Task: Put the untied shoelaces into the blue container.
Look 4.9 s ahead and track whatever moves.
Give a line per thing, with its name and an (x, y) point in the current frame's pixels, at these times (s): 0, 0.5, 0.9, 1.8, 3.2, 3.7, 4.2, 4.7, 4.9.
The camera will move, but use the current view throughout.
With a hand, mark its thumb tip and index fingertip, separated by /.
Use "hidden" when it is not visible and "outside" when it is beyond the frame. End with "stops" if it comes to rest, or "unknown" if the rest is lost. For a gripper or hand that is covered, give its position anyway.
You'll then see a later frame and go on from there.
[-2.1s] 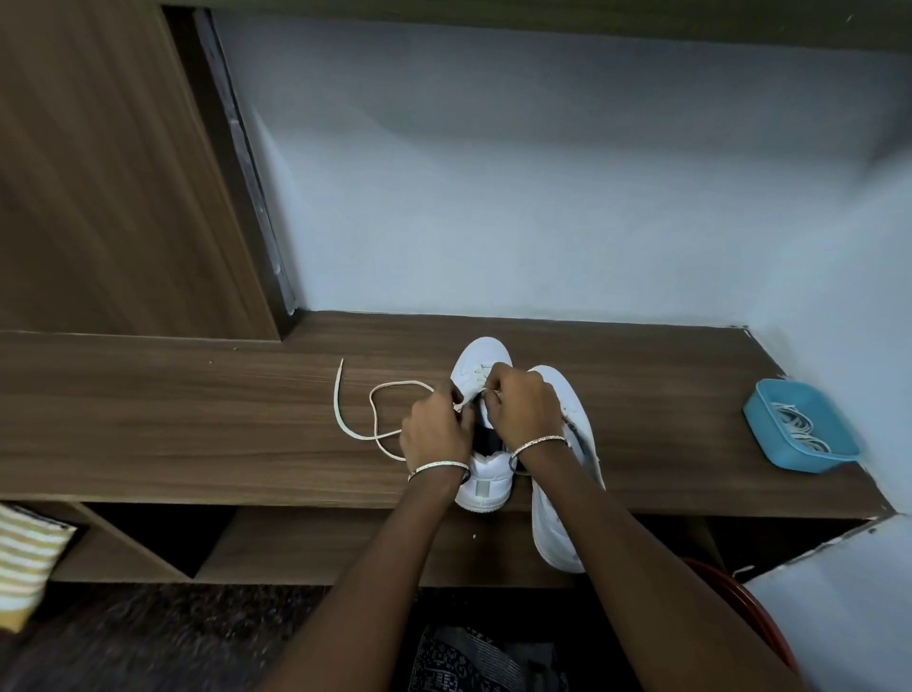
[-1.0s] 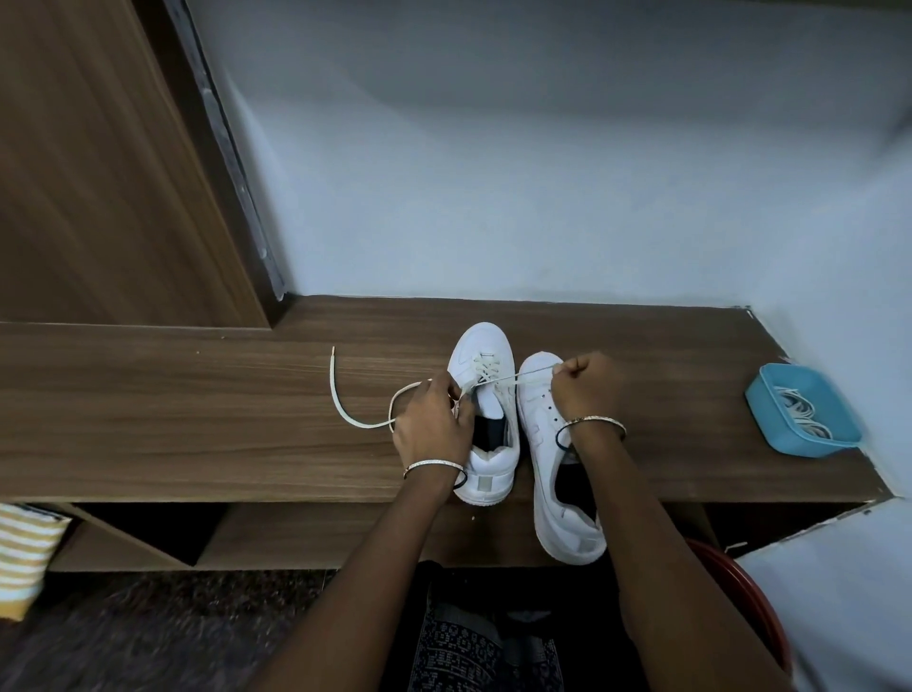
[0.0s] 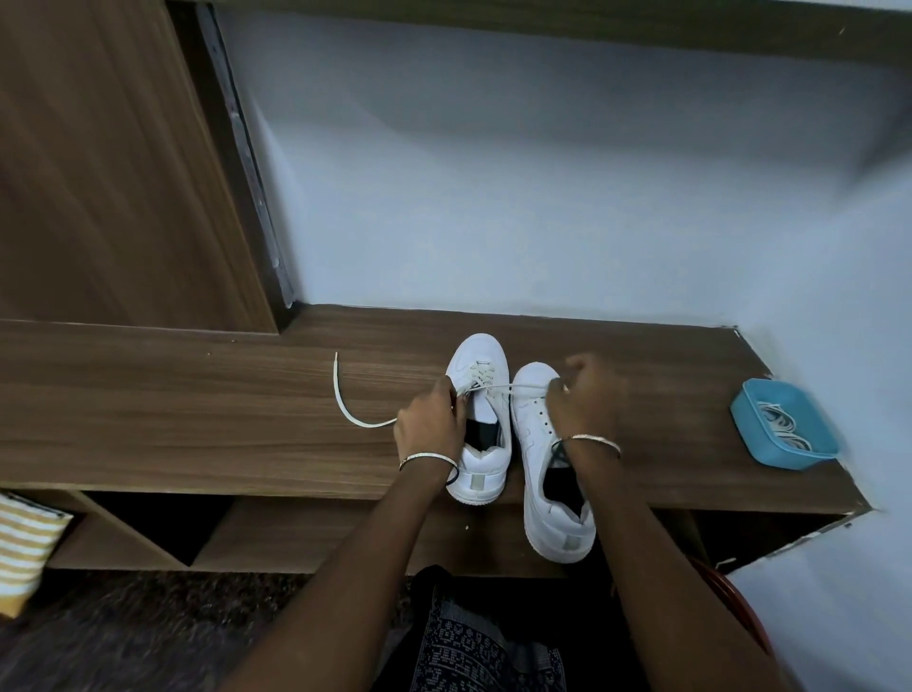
white shoelace: (487, 387) (476, 393) (485, 406) (489, 406) (489, 396) (489, 402) (481, 399) (454, 402) (398, 426)
white sneaker: (480, 418) (476, 432) (476, 440) stops
left hand: (462, 389)/(446, 395) (460, 405)/(446, 409) (457, 414)/(442, 420) (468, 400)/(474, 393) (465, 396)/(464, 403) (478, 395)/(473, 395) (447, 387)/(448, 384) (422, 384)/(419, 386) (479, 425)/(480, 416)
right hand: (559, 380)/(555, 378) (493, 398)/(492, 398) (581, 393)/(575, 386) (487, 425)/(495, 415) (506, 423)/(510, 426) stops

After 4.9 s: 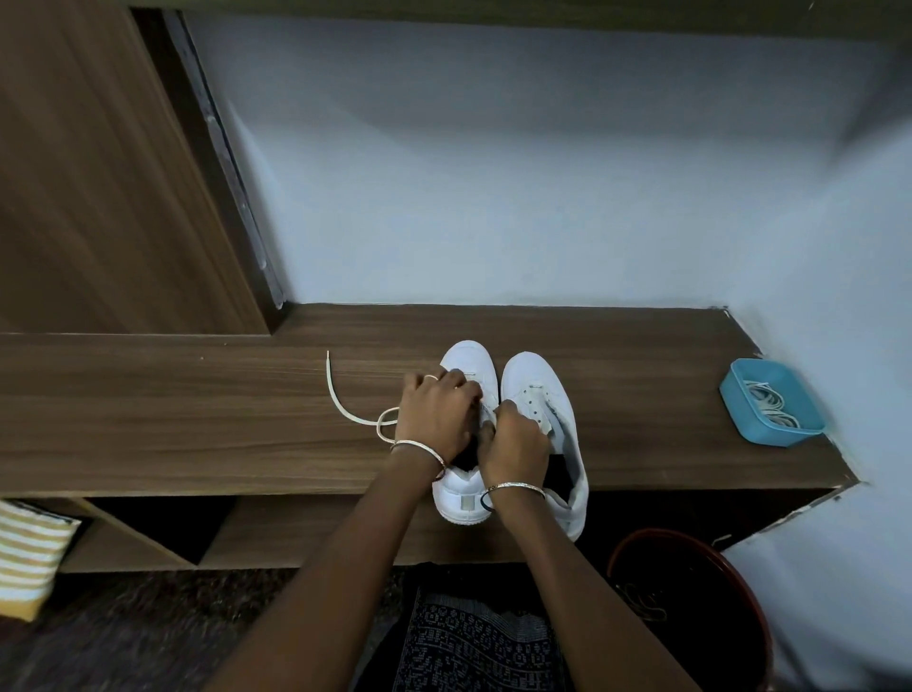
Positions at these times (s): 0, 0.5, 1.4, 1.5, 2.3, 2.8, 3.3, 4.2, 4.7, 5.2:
white shoelace: (389, 421) (421, 416) (387, 427) (387, 426) (389, 424) (464, 390) (454, 398) (457, 391) (478, 394) (484, 393)
left hand: (468, 417)/(469, 408) (379, 377)/(386, 377) (444, 419)/(437, 423) (439, 421)/(436, 426) (435, 424)/(433, 433) (438, 424)/(433, 427) (439, 426)/(434, 436) (438, 427)/(434, 430) (440, 426)/(434, 428) (467, 392)/(471, 378)
right hand: (497, 418)/(500, 419) (497, 416)/(500, 417) (474, 404)/(471, 388) (472, 399)/(468, 391) (468, 395)/(469, 397) (533, 380)/(536, 367) (479, 393)/(465, 389) (480, 386)/(475, 394) (555, 382)/(551, 371) (492, 405)/(498, 411)

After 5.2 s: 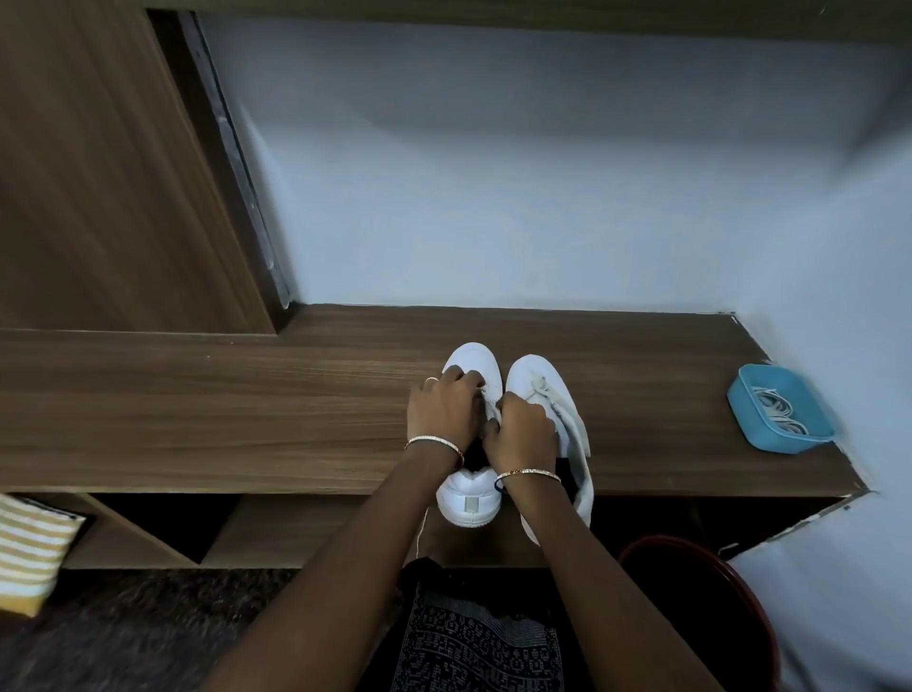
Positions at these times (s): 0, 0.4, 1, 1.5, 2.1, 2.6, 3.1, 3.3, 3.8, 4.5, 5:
white shoelace: (489, 395) (485, 393) (477, 393) (476, 390) (486, 401) (467, 390) (454, 393) (395, 409) (451, 378) (460, 404) (470, 391)
left hand: (472, 394)/(476, 380) (470, 382)/(467, 385) (464, 398)/(475, 391) (462, 384)/(463, 386) (469, 398)/(468, 392) (402, 368)/(407, 374) (391, 378)/(382, 368) (476, 397)/(477, 388) (435, 366)/(434, 370) (467, 414)/(457, 416) (447, 413)/(438, 415)
right hand: (497, 407)/(503, 414) (507, 416)/(512, 419) (509, 418)/(510, 416) (512, 418)/(514, 413) (511, 418)/(514, 417) (512, 420)/(513, 422) (512, 419)/(513, 413) (509, 420)/(512, 416) (510, 421)/(512, 420) (488, 398)/(477, 386) (514, 381)/(516, 385)

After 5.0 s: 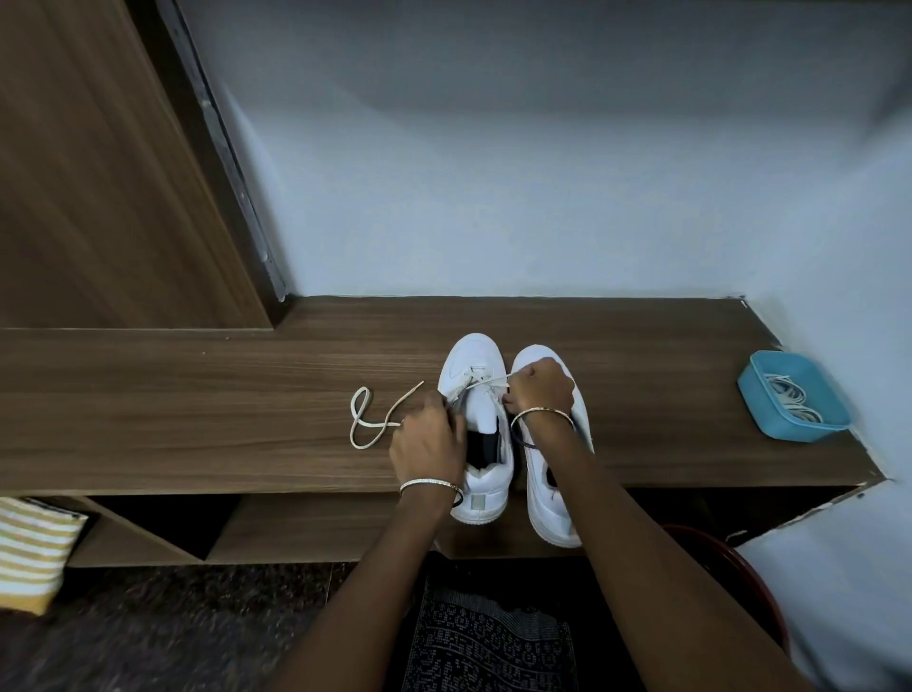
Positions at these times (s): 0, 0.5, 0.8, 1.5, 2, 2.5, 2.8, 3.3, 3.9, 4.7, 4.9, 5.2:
left hand: (450, 408)/(441, 410) (452, 410)/(441, 411) (451, 410)/(439, 409) (438, 415)/(439, 411) (457, 449)/(447, 434) (447, 450)/(443, 433) (454, 449)/(443, 434) (443, 451)/(440, 432) (454, 426)/(441, 418) (465, 372)/(465, 369) (440, 362)/(447, 365) (460, 362)/(463, 348)
right hand: (519, 374)/(521, 377) (501, 376)/(491, 376) (474, 390)/(472, 389) (476, 390)/(471, 388) (543, 363)/(541, 354) (504, 369)/(498, 374) (554, 357)/(548, 353) (493, 374)/(490, 379) (493, 390)/(497, 386) (511, 405)/(515, 401) stops

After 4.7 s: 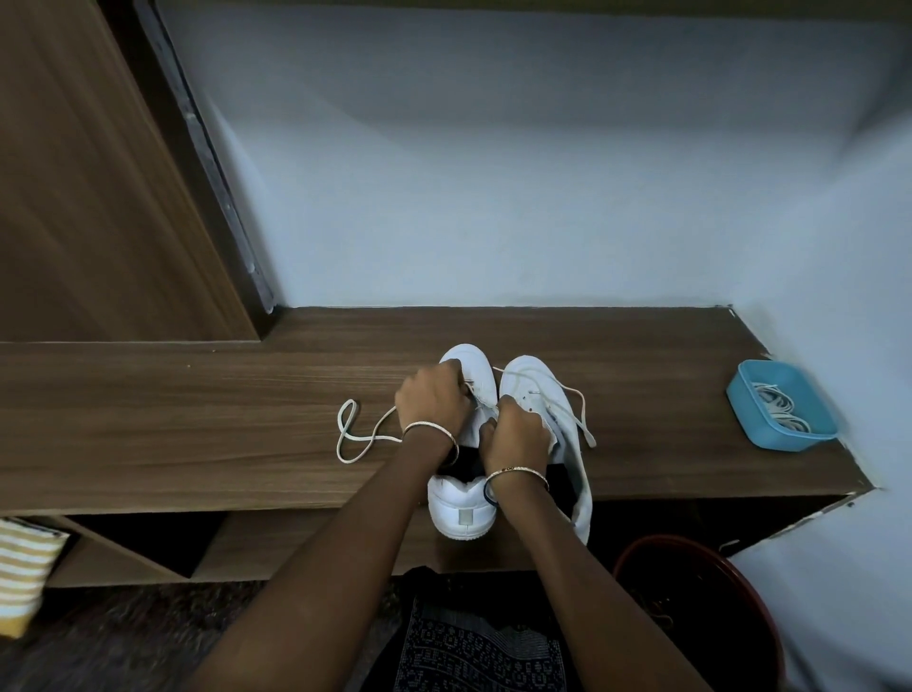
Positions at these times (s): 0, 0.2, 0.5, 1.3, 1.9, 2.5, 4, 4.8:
white shoelace: (472, 388) (460, 386) (470, 387) (423, 387) (379, 426) (413, 403) (367, 431) (348, 429)
left hand: (452, 385)/(453, 381) (428, 374)/(435, 377) (447, 375)/(451, 360) (371, 375)/(372, 375) (453, 409)/(452, 406) (363, 401)/(364, 401) (456, 400)/(455, 398) (445, 402)/(416, 408)

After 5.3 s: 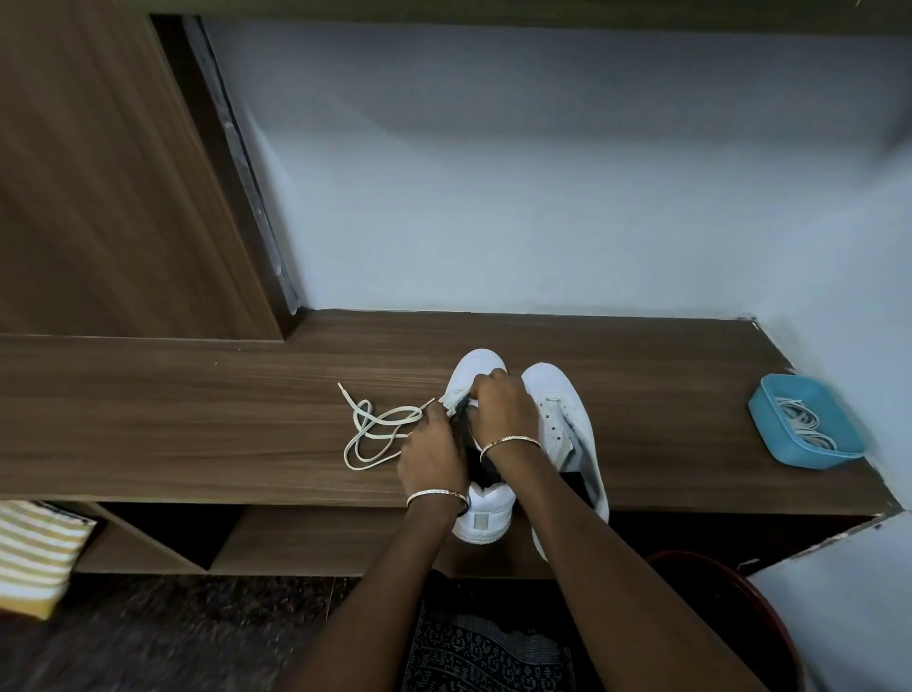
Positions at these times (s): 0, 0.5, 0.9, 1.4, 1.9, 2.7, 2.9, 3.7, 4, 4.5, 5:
white shoelace: (385, 425) (402, 421) (400, 421) (450, 397) (445, 398) (449, 396) (446, 395) (457, 394) (461, 394) (475, 394) (489, 394)
left hand: (445, 420)/(441, 422) (440, 418)/(440, 420) (435, 424)/(440, 421) (438, 420)/(439, 420) (435, 424)/(439, 418) (442, 418)/(440, 418) (438, 421)/(438, 417) (438, 423)/(439, 414) (438, 425)/(440, 417) (445, 420)/(443, 419) (455, 387)/(458, 383)
right hand: (478, 396)/(477, 393) (521, 389)/(521, 388) (480, 387)/(483, 389) (535, 383)/(537, 377) (488, 391)/(484, 389) (503, 392)/(501, 376) (484, 392)/(482, 395) (485, 393)/(481, 384) (504, 386)/(498, 394) (539, 386)/(534, 382) (506, 419)/(505, 421)

